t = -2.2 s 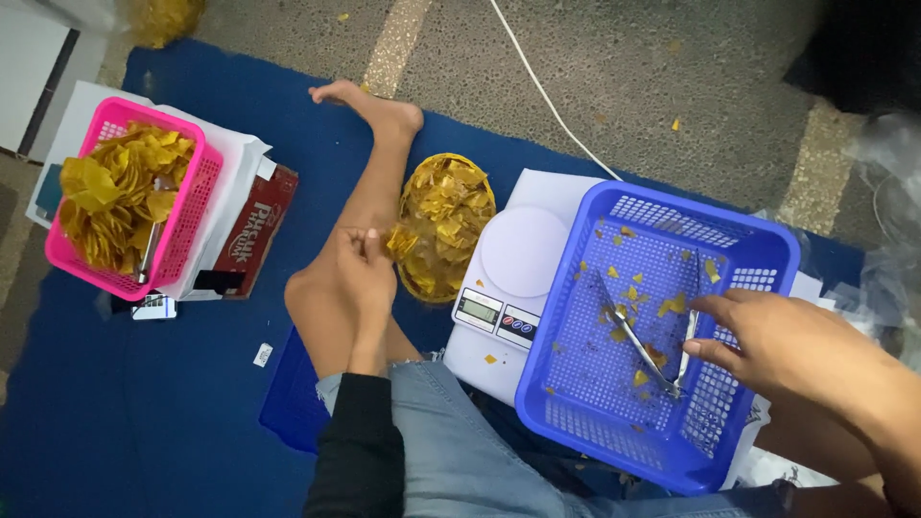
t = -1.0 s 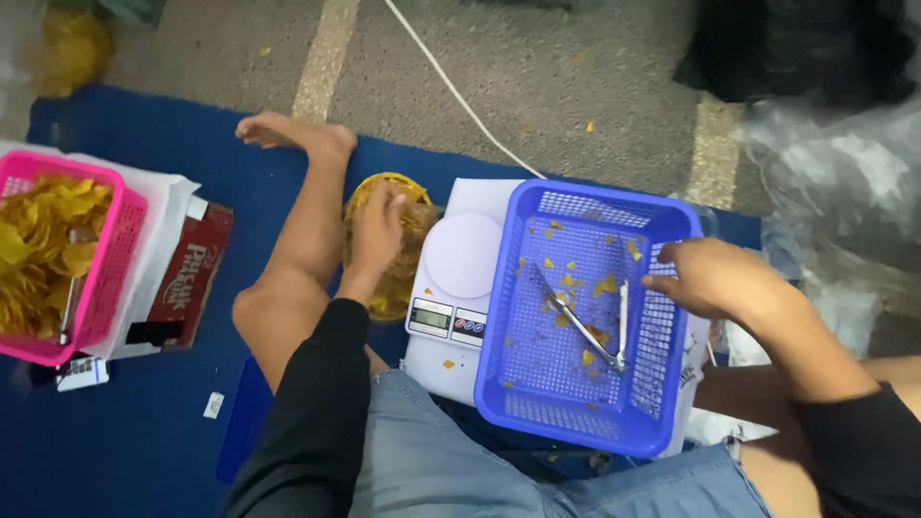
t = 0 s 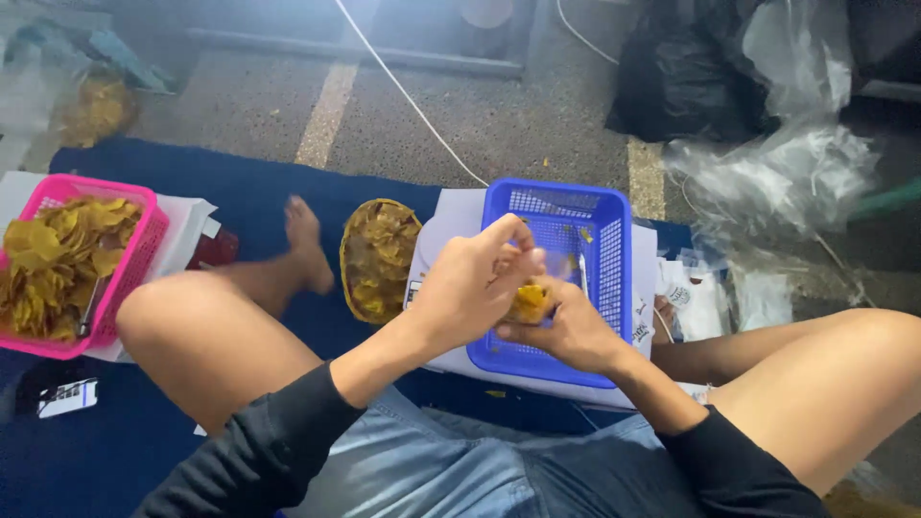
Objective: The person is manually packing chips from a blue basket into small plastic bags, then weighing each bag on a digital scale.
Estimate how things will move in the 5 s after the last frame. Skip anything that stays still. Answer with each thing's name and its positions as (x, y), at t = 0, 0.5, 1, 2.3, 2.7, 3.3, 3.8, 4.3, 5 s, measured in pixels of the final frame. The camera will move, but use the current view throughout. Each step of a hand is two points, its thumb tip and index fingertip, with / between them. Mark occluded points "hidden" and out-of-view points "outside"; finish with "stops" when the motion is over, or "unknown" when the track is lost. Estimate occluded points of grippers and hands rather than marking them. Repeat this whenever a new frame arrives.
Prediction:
small clear bag of chips: (528, 299) (513, 285) (494, 275) (508, 272) (515, 281) (525, 292) (541, 290) (526, 304) (524, 304)
white printed label: hidden hidden hidden hidden (653, 237) (581, 235) (616, 234) (574, 248) (549, 276)
left hand: (542, 263)/(528, 251) (540, 292)/(546, 263) (509, 282)/(506, 250) (516, 281)/(524, 240) (530, 290)/(525, 256) (541, 307)/(537, 270) (550, 307)/(553, 272) (542, 326)/(539, 282) (537, 324)/(537, 282)
right hand: (503, 343)/(506, 309) (508, 345)/(512, 289) (634, 303)/(656, 296) (651, 286)/(657, 282) (655, 247)/(663, 243) (592, 235)/(587, 223) (615, 244)/(627, 196) (585, 249)/(577, 223) (561, 264)/(540, 237)

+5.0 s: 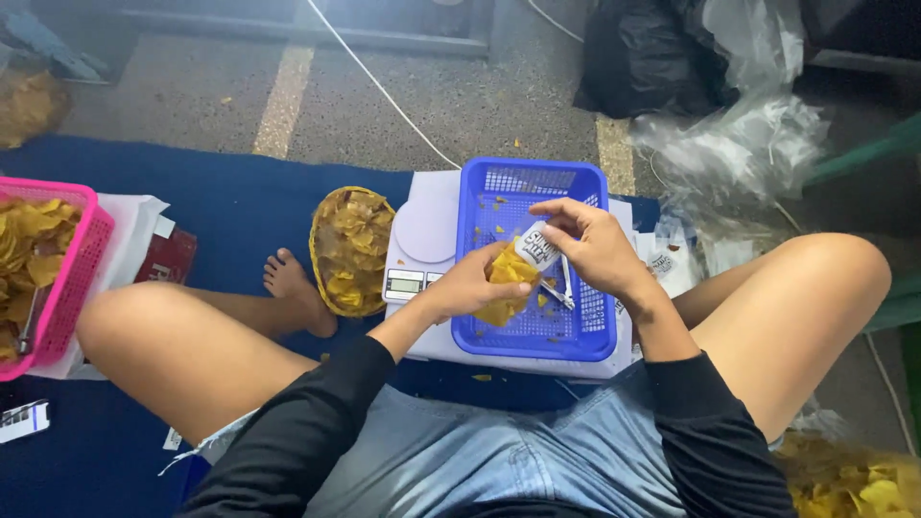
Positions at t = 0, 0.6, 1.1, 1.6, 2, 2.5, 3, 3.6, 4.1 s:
white printed label: (538, 246) (527, 248) (523, 249) (516, 253) (510, 263) (517, 264) (522, 266) (515, 274) (506, 281)
left hand: (526, 295)/(523, 257) (526, 291)/(519, 253) (524, 290)/(522, 252) (524, 289)/(521, 256) (525, 289)/(521, 257) (521, 298)/(520, 251) (519, 305)/(521, 245) (518, 294)/(514, 241) (515, 270)/(512, 244)
right hand: (549, 234)/(528, 209) (525, 251)/(528, 201) (527, 251)/(527, 202) (526, 258)/(526, 204) (523, 262)/(523, 205) (527, 265)/(522, 206) (529, 260)/(527, 195) (525, 265)/(521, 202) (519, 262)/(544, 193)

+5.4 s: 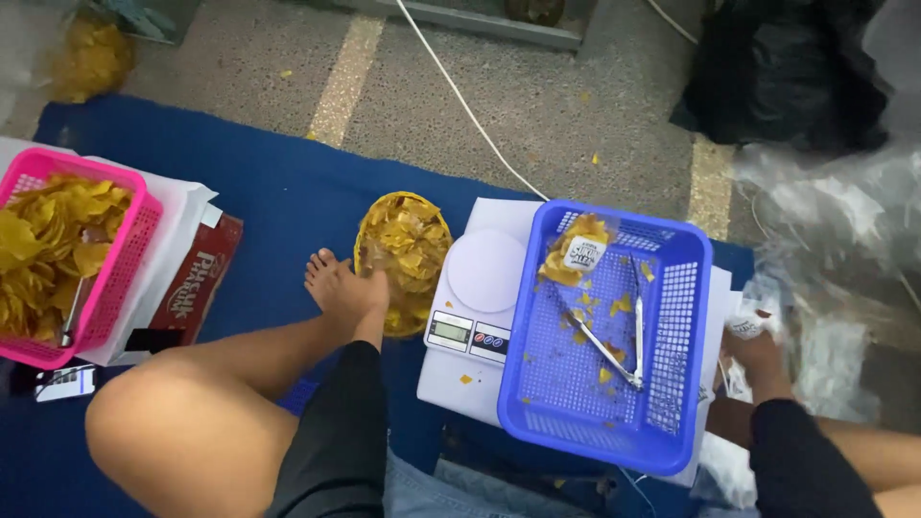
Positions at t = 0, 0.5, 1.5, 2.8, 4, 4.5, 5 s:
metal tongs: (614, 335) (614, 335) (731, 328) (720, 346) (720, 346) (720, 346) hidden
small clear bag of chips: hidden hidden hidden hidden hidden (393, 270) (511, 354)
white printed label: hidden hidden hidden hidden hidden (768, 355) (678, 375)
left hand: (380, 260)/(347, 263) (358, 263)/(326, 262) (366, 257)/(357, 245) (369, 236)/(360, 237) (373, 262)/(358, 269) (364, 241)/(367, 244) (489, 329)/(493, 325)
right hand: (721, 328)/(730, 328) (795, 253)/(802, 264) (717, 360)/(760, 328) (702, 396)/(700, 387) (741, 402)/(736, 410) (771, 360)/(784, 372) (683, 400)/(663, 383)

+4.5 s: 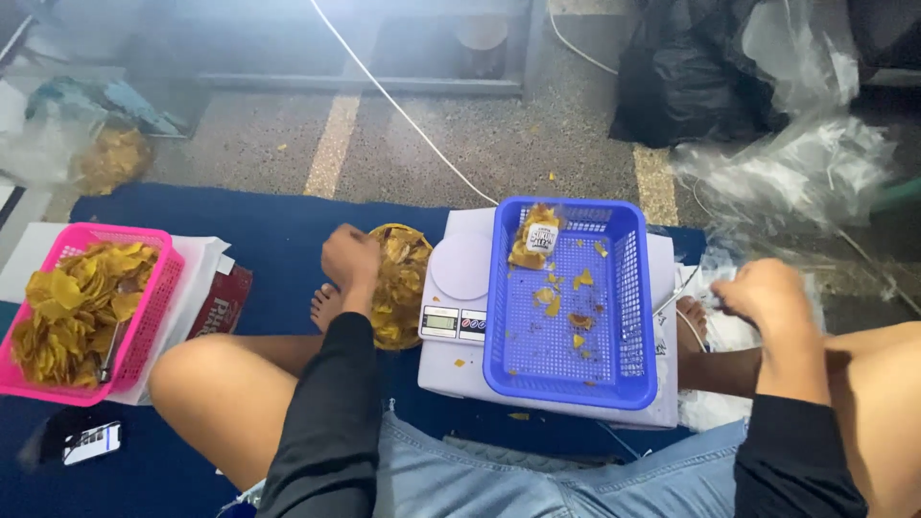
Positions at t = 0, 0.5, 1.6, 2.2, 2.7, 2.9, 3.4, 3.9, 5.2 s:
small clear bag of chips: (386, 262) (463, 263) (525, 268) (532, 268) (529, 278) (526, 280) (525, 284) (526, 284) (559, 263)
white printed label: (718, 288) (601, 274) (558, 242) (624, 223) (580, 252) (569, 259) (552, 275) (544, 282) (556, 269)
left hand: (358, 239)/(361, 243) (444, 237)/(448, 236) (539, 295)/(516, 249) (525, 272)/(515, 252) (524, 267)/(521, 248) (518, 256)/(523, 244) (523, 253)/(532, 241) (532, 271)/(528, 240) (529, 266)/(507, 248)
right hand: (720, 290)/(736, 300) (610, 287)/(591, 275) (576, 248)/(568, 226) (634, 231)/(644, 214) (618, 242)/(608, 240) (602, 243)/(600, 239) (570, 270)/(608, 209) (566, 274)/(593, 196) (599, 231)/(597, 230)

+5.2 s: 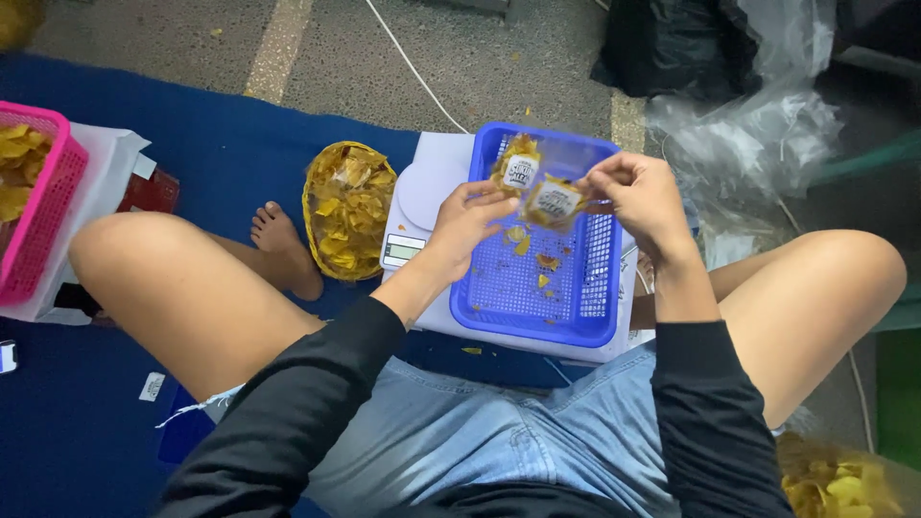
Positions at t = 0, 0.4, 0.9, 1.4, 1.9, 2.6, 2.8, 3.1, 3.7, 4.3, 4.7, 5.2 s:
small clear bag of chips: (557, 197) (556, 188) (568, 178) stops
white printed label: (554, 201) (552, 191) (564, 179) (564, 179) (564, 179) (564, 179) (564, 179) (564, 179) (564, 179) (564, 179) (564, 179) hidden
small clear bag of chips: hidden hidden hidden hidden hidden hidden hidden (367, 182) (463, 183) (507, 222) (527, 234) (552, 211)
left hand: (521, 201)/(495, 185) (507, 215)/(487, 205) (503, 189)/(485, 186) (495, 191)/(482, 191) (372, 128)/(374, 123) (374, 233)/(365, 239) (364, 211)/(357, 222) (340, 165)/(337, 173) (445, 152)/(446, 167) (515, 187)/(498, 203) (537, 197)/(531, 207) (536, 187)/(530, 192)
right hand: (592, 174)/(590, 173) (581, 165)/(583, 165) (689, 245)/(693, 253) (629, 272)/(647, 282) (650, 270)/(647, 269) (631, 305)/(632, 299) (632, 298)/(634, 291) (639, 273)/(642, 271) (628, 288)/(658, 266) (667, 252)/(668, 241) (500, 276)/(511, 205) (538, 234)/(549, 191)

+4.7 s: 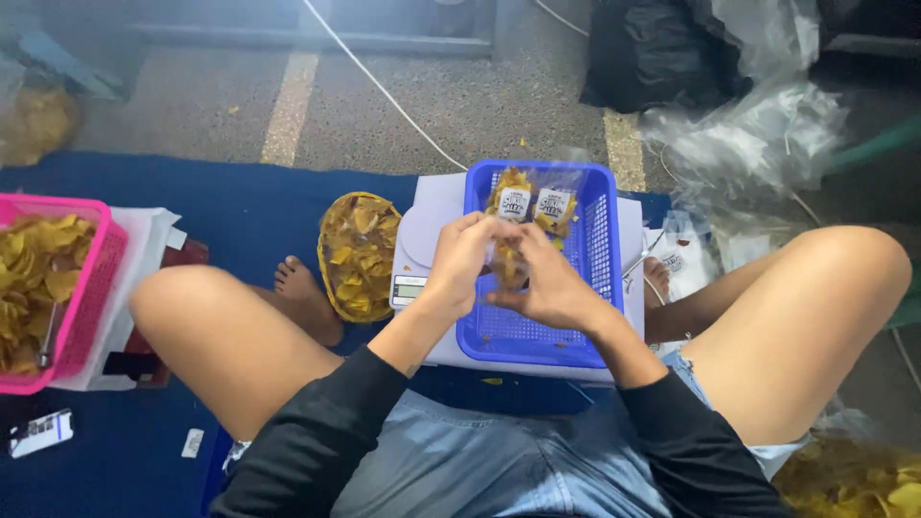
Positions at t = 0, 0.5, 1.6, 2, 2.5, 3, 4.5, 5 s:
small clear bag of chips: (508, 260) (529, 237) (518, 226) (520, 226) (523, 228) (523, 232) (513, 223) (557, 216)
white printed label: hidden hidden (578, 208) (574, 213) (578, 219) (561, 228) (519, 221) (556, 223)
left hand: (510, 226)/(507, 235) (507, 217)/(510, 219) (524, 239)/(512, 205) (525, 242)/(511, 207) (529, 244)/(516, 208) (529, 243)/(519, 207) (517, 222)/(509, 204) (514, 226)/(497, 205)
right hand: (489, 304)/(492, 235) (517, 260)/(523, 219) (610, 198)/(592, 179) (573, 234)/(593, 169) (579, 234)/(596, 163) (566, 241)/(586, 159) (568, 212)/(623, 138) (582, 205)/(582, 205)

